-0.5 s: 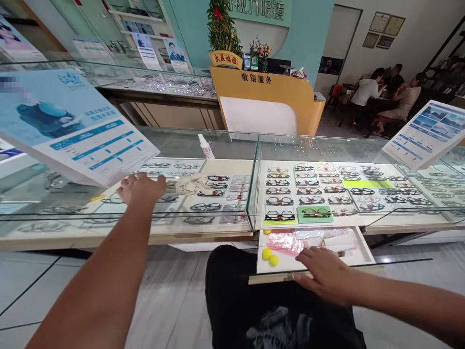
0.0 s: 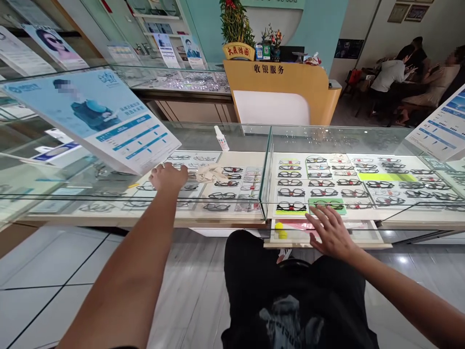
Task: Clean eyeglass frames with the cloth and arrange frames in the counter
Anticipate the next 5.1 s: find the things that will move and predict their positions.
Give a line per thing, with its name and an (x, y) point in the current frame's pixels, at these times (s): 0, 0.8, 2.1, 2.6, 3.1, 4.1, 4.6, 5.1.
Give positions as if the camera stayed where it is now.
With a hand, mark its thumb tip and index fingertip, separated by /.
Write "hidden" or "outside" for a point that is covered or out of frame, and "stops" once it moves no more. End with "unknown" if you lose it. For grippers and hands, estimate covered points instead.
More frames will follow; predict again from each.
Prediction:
drawer with pink packet and yellow discs: (324, 234) (317, 224) stops
left hand: (184, 163)/(168, 165) (184, 163)/(167, 163) (185, 169)/(173, 166) (195, 174)/(189, 165) (199, 171)/(193, 162) (177, 182)/(185, 171) stops
right hand: (309, 233)/(301, 214) (315, 201)/(322, 180) unknown

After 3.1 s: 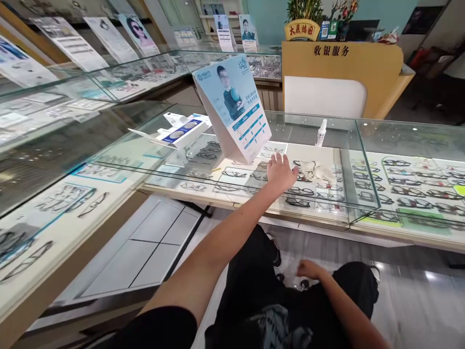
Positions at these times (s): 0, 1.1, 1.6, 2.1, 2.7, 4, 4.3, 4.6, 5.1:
blue and white advertising stand: (234, 107) (234, 107) (234, 107) (234, 107) (234, 107) (234, 107) (233, 108) (230, 63) outside
left hand: (295, 166)/(283, 155) (281, 175)/(280, 164) (281, 175)/(281, 164) (281, 175)/(281, 165) (281, 176)/(281, 165) (250, 155)/(239, 144) (244, 149)/(243, 153) (253, 128)/(252, 132) (412, 142)/(409, 149)

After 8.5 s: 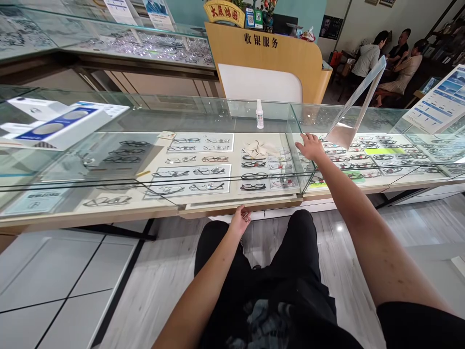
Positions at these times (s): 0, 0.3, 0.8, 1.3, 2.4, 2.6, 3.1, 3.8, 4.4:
drawer with small red tags: (241, 206) (240, 215) (247, 219) stops
beige cleaning cloth: (259, 149) (259, 149) (259, 149) (259, 149) (259, 149) (259, 149) (325, 140) hidden hidden
clear eyeglass frames with red tag: (282, 173) (282, 173) (282, 173) (284, 180) (285, 198) (278, 202) (267, 182) (284, 157) (284, 157)
left hand: (246, 203)/(243, 208) (249, 224)/(245, 230) (284, 220)/(283, 227) (283, 184)/(282, 181) (279, 199)/(276, 202) (272, 205)/(268, 208) (259, 184)/(257, 189) (279, 156)/(275, 161) (283, 157)/(277, 155)
right hand: (295, 141)/(299, 133) (293, 144)/(299, 134) (293, 145)/(299, 134) (293, 146)/(298, 135) (294, 144)/(300, 134) (264, 142)/(272, 131) (325, 134)/(320, 136) (327, 142)/(328, 145) (327, 143)/(328, 145)

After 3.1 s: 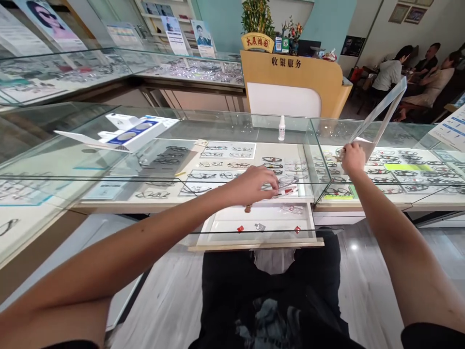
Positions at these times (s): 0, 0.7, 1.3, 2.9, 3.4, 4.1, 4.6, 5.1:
clear eyeglass frames with red tag: (285, 190) (300, 167) (300, 168) (295, 168) stops
clear pink eyeglass frames: hidden hidden hidden hidden (316, 201) (300, 150) stops
left hand: (278, 191)/(274, 196) (296, 167)/(292, 171) (300, 168)/(294, 166) unknown
right hand: (342, 148)/(336, 150) (344, 155)/(345, 158) (344, 156)/(345, 158) (341, 158)/(344, 159) stops

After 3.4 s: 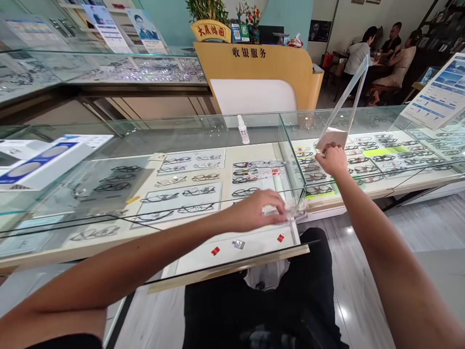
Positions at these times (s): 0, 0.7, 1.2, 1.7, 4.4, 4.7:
clear pink eyeglass frames: (289, 213) (271, 151) (270, 152) (265, 154) stops
left hand: (288, 216)/(281, 217) (268, 154)/(266, 154) (269, 147)/(267, 148) (213, 196)/(212, 199) unknown

